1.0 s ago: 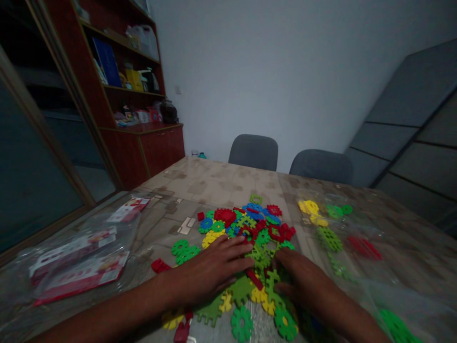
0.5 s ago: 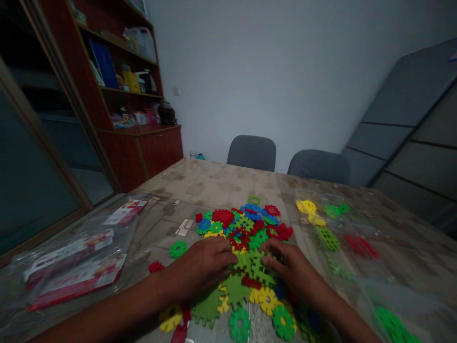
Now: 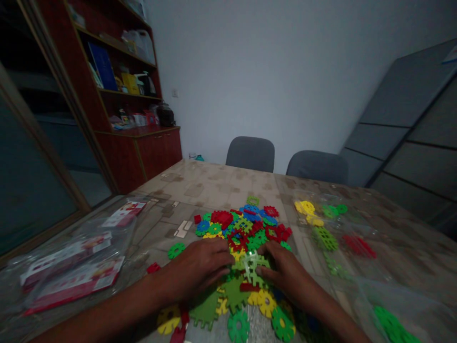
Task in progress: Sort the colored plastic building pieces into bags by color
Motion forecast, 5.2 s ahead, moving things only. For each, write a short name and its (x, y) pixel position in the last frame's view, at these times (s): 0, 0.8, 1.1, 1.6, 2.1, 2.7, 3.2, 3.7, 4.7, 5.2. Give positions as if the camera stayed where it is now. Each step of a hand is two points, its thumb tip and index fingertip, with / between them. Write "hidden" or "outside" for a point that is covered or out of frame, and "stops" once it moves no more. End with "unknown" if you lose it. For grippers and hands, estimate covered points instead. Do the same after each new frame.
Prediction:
light green lattice square piece: (253, 267) (256, 268) (252, 270) (233, 276) (271, 248) (327, 234) (326, 235) hidden hidden hidden
light green window square piece: hidden (229, 274) (230, 276) (229, 274) (269, 246) (326, 232) (326, 233) stops
small stack of yellow gears: hidden hidden hidden hidden hidden hidden hidden hidden (247, 260) (238, 262)
left hand: (228, 268)/(232, 272) (216, 299)/(234, 263) (214, 291)/(237, 254) (214, 262)/(227, 246) (215, 256)/(223, 247) (216, 261)/(222, 253) (211, 267)/(217, 265) (203, 288)/(215, 280) (209, 293)/(214, 271) (201, 264)/(209, 259)
right hand: (262, 270)/(261, 260) (268, 287)/(256, 257) (262, 290)/(249, 257) (237, 296)/(229, 270) (278, 263)/(266, 236) (337, 242)/(323, 227) (335, 239)/(323, 228) (271, 317)/(254, 294) (251, 262)/(253, 265) (241, 263)/(237, 264)

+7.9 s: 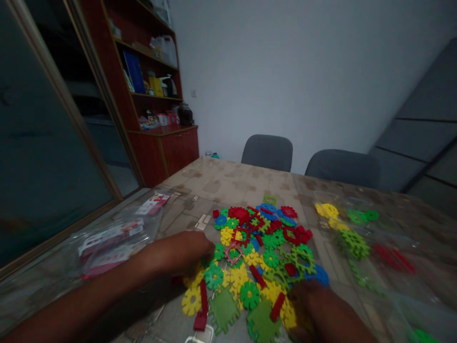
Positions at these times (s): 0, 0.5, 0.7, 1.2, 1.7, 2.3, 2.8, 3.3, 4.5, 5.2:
small stack of yellow gears: (290, 313) (283, 287) (282, 274) (270, 275) (345, 216) (330, 211) stops
left hand: (187, 270)/(202, 270) (209, 268)/(211, 262) (237, 262)/(234, 253) (262, 285)/(259, 267) (258, 263)/(260, 262) (249, 262)/(254, 264) (237, 304)/(262, 291) (215, 272)/(229, 255) (227, 242)/(233, 232) (224, 246)/(232, 234)
right hand: (303, 335)/(288, 308) (282, 289)/(287, 287) (277, 271)/(286, 275) (268, 272)/(272, 266) (335, 213)/(333, 210) (341, 217)/(336, 215) (329, 317)/(298, 280) (305, 340)/(285, 307) (282, 272)/(272, 274) (289, 279)/(274, 271)

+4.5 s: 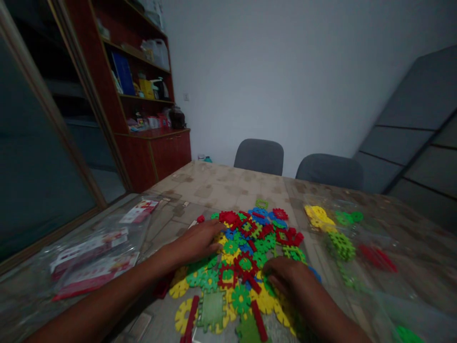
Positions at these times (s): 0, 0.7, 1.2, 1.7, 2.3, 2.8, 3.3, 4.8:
bunch of yellow gears: (267, 272) (275, 275) (270, 291) (289, 312) (267, 296) (261, 278) (293, 241) (320, 216)
left hand: (218, 249)/(225, 238) (215, 254)/(223, 240) (213, 254)/(218, 240) (217, 260)/(217, 259) (216, 282)/(221, 279) (238, 279)/(240, 271) (241, 267)/(245, 260) (225, 262)/(232, 260)
right hand: (273, 278)/(263, 280) (280, 285)/(265, 277) (282, 300)/(274, 291) (300, 330)/(283, 310) (278, 316)/(263, 286) (265, 288)/(261, 275) (292, 243)/(287, 232) (276, 291)/(259, 283)

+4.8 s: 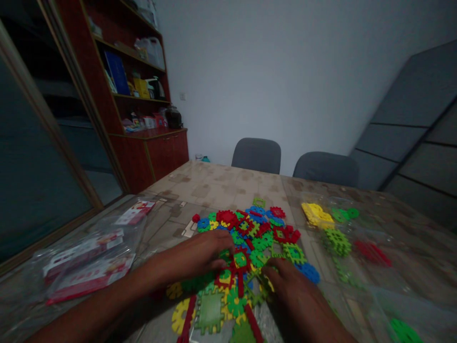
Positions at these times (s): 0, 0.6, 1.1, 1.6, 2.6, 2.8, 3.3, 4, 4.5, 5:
bunch of red gears: (226, 217) (229, 218) (235, 234) (243, 255) (237, 255) (236, 257) (241, 260) (242, 271) (243, 270) (238, 282)
left hand: (222, 261)/(230, 259) (216, 238)/(230, 223) (227, 227)/(232, 229) (232, 264)/(246, 266) (228, 243)/(233, 236) (224, 238)/(231, 233) (222, 239)/(227, 238) (220, 244)/(225, 242) stops
right hand: (273, 287)/(257, 280) (266, 242)/(252, 227) (270, 250)/(260, 245) (274, 262)/(268, 257) (251, 233)/(247, 228) (243, 246)/(240, 243) (239, 269)/(240, 257) (244, 275)/(247, 267) (239, 269)/(244, 260) (244, 297)/(244, 288)

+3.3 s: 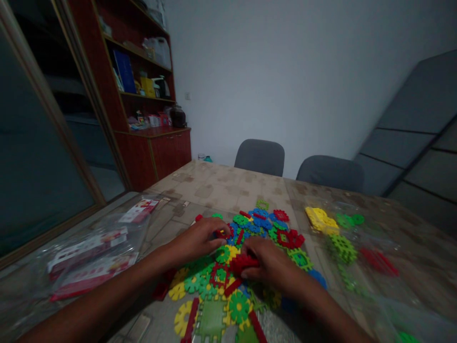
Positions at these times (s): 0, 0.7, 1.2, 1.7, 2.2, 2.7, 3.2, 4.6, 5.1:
bunch of red gears: (244, 264) (246, 275) (247, 274) (242, 287) (246, 278) (251, 286) (274, 276) (383, 269) (385, 271)
left hand: (226, 241)/(230, 241) (224, 247)/(229, 245) (223, 249)/(228, 247) (224, 249)/(228, 248) (223, 250)/(228, 250) (222, 253)/(227, 251) (221, 251)/(228, 250) stops
right hand: (242, 273)/(244, 260) (248, 280)/(251, 272) (242, 273)/(247, 264) (248, 303)/(247, 293) (252, 294)/(243, 261) (253, 307)/(249, 280) (275, 296)/(271, 274) (393, 257)/(394, 272) unknown

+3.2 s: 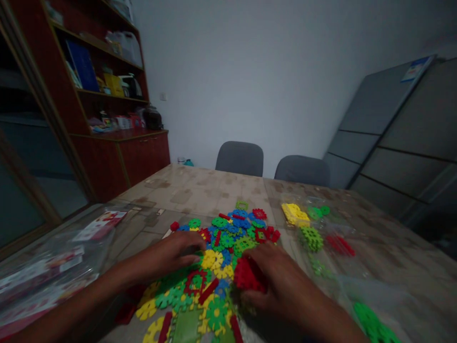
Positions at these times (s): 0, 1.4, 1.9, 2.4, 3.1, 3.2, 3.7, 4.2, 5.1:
bunch of red gears: (248, 275) (345, 252) (345, 254) stops
left hand: (197, 258)/(205, 255) (196, 257)/(204, 254) (196, 255)/(203, 253) (183, 255)/(197, 245) (187, 262)/(194, 263) (196, 254)/(202, 252) (196, 258)/(206, 253) (197, 291)/(212, 282) (186, 304)/(205, 280)
right hand: (250, 295)/(246, 273) (351, 240)/(352, 253) unknown

